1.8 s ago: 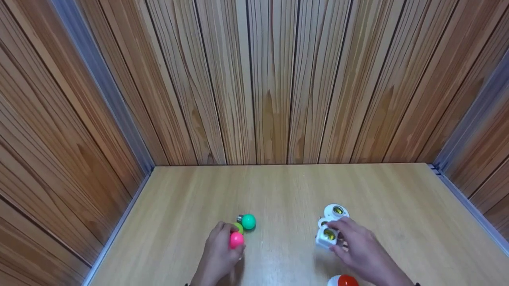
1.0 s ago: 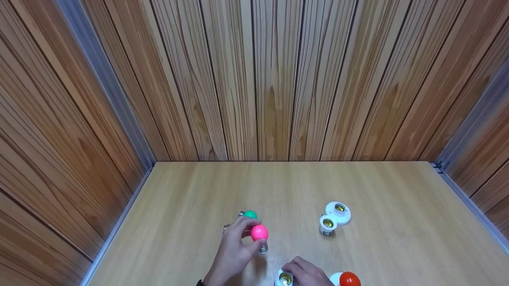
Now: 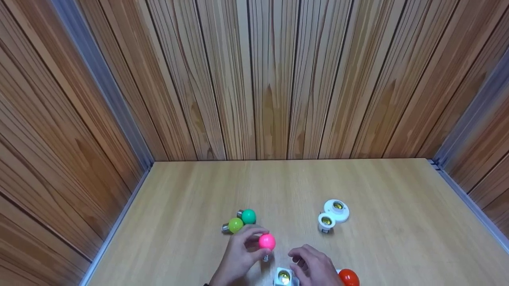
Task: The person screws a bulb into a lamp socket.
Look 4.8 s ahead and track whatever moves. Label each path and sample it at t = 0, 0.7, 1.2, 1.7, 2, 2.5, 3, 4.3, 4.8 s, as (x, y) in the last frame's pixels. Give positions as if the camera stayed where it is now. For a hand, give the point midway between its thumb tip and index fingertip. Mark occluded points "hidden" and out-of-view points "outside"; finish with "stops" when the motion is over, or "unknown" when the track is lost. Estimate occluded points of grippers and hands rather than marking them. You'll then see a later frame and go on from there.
pink bulb: (267, 242) (280, 254) (283, 256) (284, 257) (289, 255) (293, 263) (292, 268) (294, 260) (292, 258)
white square plug-in socket: (283, 277) (283, 277) (283, 277) (283, 277) (283, 277) (282, 278) (281, 276) (277, 266) (276, 266)
left hand: (273, 239) (278, 238) (282, 241) (285, 248) (284, 254) (287, 275) (288, 275) (285, 263) (285, 263)

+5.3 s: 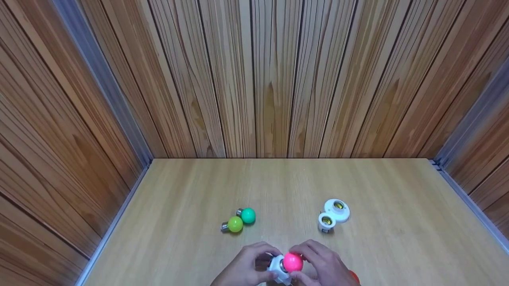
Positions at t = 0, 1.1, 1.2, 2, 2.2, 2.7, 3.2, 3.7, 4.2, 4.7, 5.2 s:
white square plug-in socket: (278, 269) (283, 277) (283, 278) (284, 281) (284, 281) (281, 278) stops
left hand: (285, 265) (289, 274) stops
right hand: (292, 261) (285, 265) (285, 265) (284, 272) (284, 268) stops

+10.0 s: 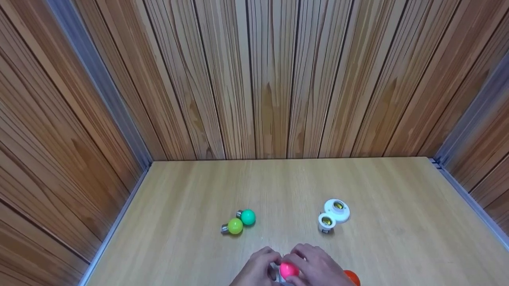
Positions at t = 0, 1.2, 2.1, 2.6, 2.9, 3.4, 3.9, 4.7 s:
right hand: (286, 270) (283, 280) (282, 277) (283, 280) (283, 281) (281, 278) (280, 276) (285, 279)

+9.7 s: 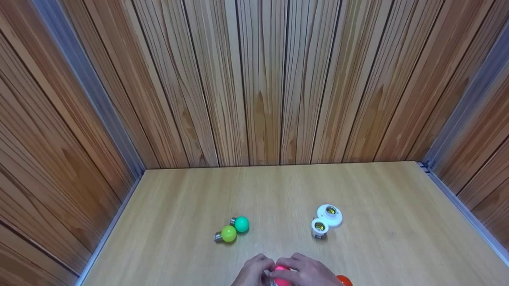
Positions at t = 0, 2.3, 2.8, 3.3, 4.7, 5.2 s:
pink bulb: (282, 276) (323, 277) (331, 278) stops
white square plug-in socket: (272, 282) (314, 278) (321, 279) stops
left hand: (285, 280) outside (332, 285) (284, 263) (237, 235) (243, 232)

